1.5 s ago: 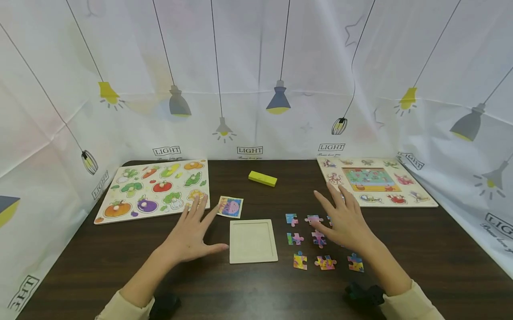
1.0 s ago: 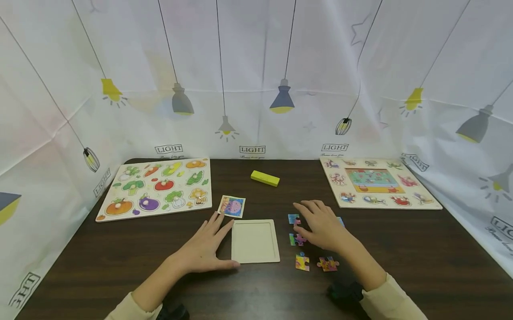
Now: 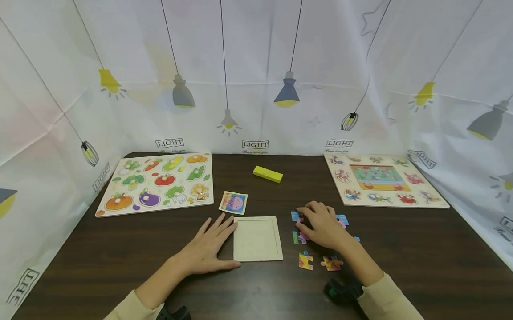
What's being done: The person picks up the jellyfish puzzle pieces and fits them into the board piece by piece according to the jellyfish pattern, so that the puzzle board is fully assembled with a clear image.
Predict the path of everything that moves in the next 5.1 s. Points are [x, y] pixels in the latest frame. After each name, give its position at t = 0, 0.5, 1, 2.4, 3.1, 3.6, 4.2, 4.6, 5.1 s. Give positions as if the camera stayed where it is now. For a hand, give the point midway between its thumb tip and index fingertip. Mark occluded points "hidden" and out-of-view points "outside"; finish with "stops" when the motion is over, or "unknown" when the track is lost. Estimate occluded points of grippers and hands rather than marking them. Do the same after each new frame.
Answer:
light blue and pink corner puzzle piece: [297, 217] [297, 217] [298, 215] [264, 221] [245, 222] [242, 224] stops
right hand: [304, 216] [304, 215] [304, 214] [274, 214] [257, 216] [254, 218] [253, 221] stops

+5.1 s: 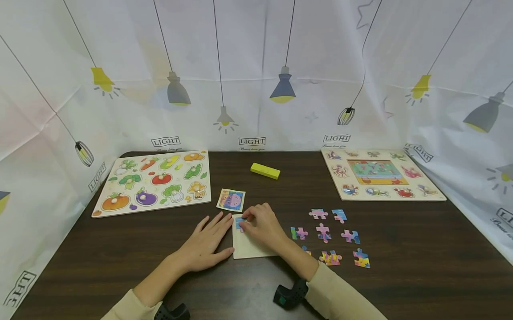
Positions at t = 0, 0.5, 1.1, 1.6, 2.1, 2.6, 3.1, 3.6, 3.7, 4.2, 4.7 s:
right hand: [250, 219] [252, 219] [254, 214] [270, 206] [294, 202] [311, 203] [322, 208] [325, 210] [325, 210] [324, 208] [322, 206]

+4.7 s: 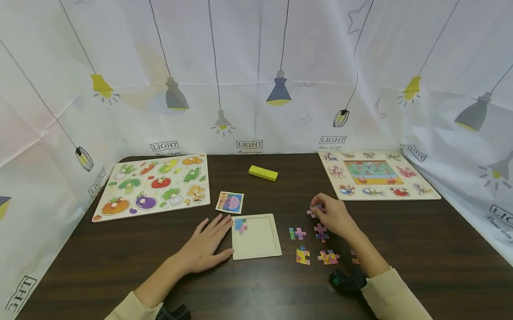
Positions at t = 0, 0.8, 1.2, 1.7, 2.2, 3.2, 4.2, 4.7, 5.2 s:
pink puzzle piece with jellyfish eyes: [315, 211] [294, 209] [279, 211] [261, 214] [251, 219] [251, 222] stops
right hand: [320, 207] [301, 205] [286, 207] [268, 210] [260, 214] [260, 218] [260, 220] [260, 220] [264, 215]

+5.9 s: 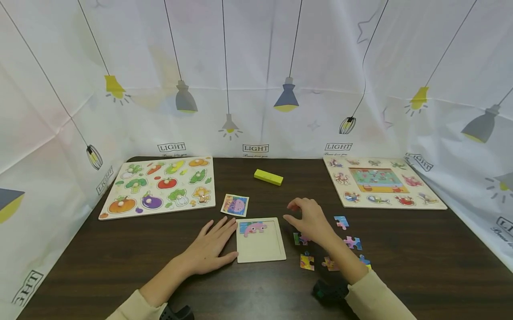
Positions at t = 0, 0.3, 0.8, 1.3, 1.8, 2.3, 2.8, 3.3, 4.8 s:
blue corner puzzle piece with pink tab: [341, 221] [341, 221] [341, 221] [344, 220] [343, 221] [341, 221] [336, 220] [324, 218] [275, 223]
right hand: [294, 212] [311, 211] [336, 210] [344, 217] [346, 217] [345, 216] [340, 214] [330, 213] [282, 217]

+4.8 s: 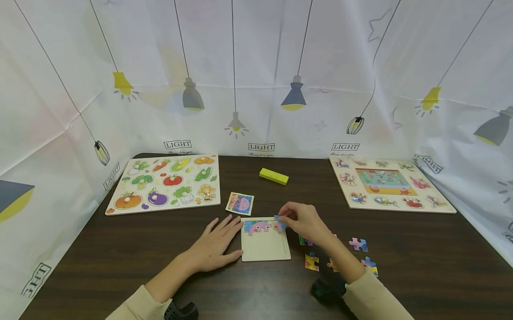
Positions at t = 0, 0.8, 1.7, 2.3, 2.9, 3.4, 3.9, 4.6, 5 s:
right hand: [287, 216] [281, 220] [281, 222] [282, 221] [293, 222] [307, 231] [314, 235] [316, 238] [317, 238]

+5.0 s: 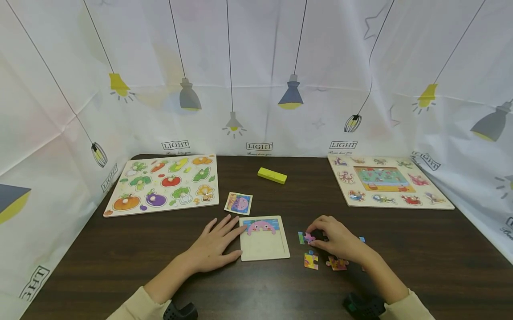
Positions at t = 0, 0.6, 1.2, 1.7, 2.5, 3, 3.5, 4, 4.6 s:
green and pink edge puzzle piece: [306, 237] [307, 235] [305, 231] [295, 225] [265, 229] [254, 231] [250, 234] stops
right hand: [316, 236] [316, 234] [315, 228] [305, 222] [276, 224] [265, 226] [261, 228] [258, 232] [260, 232]

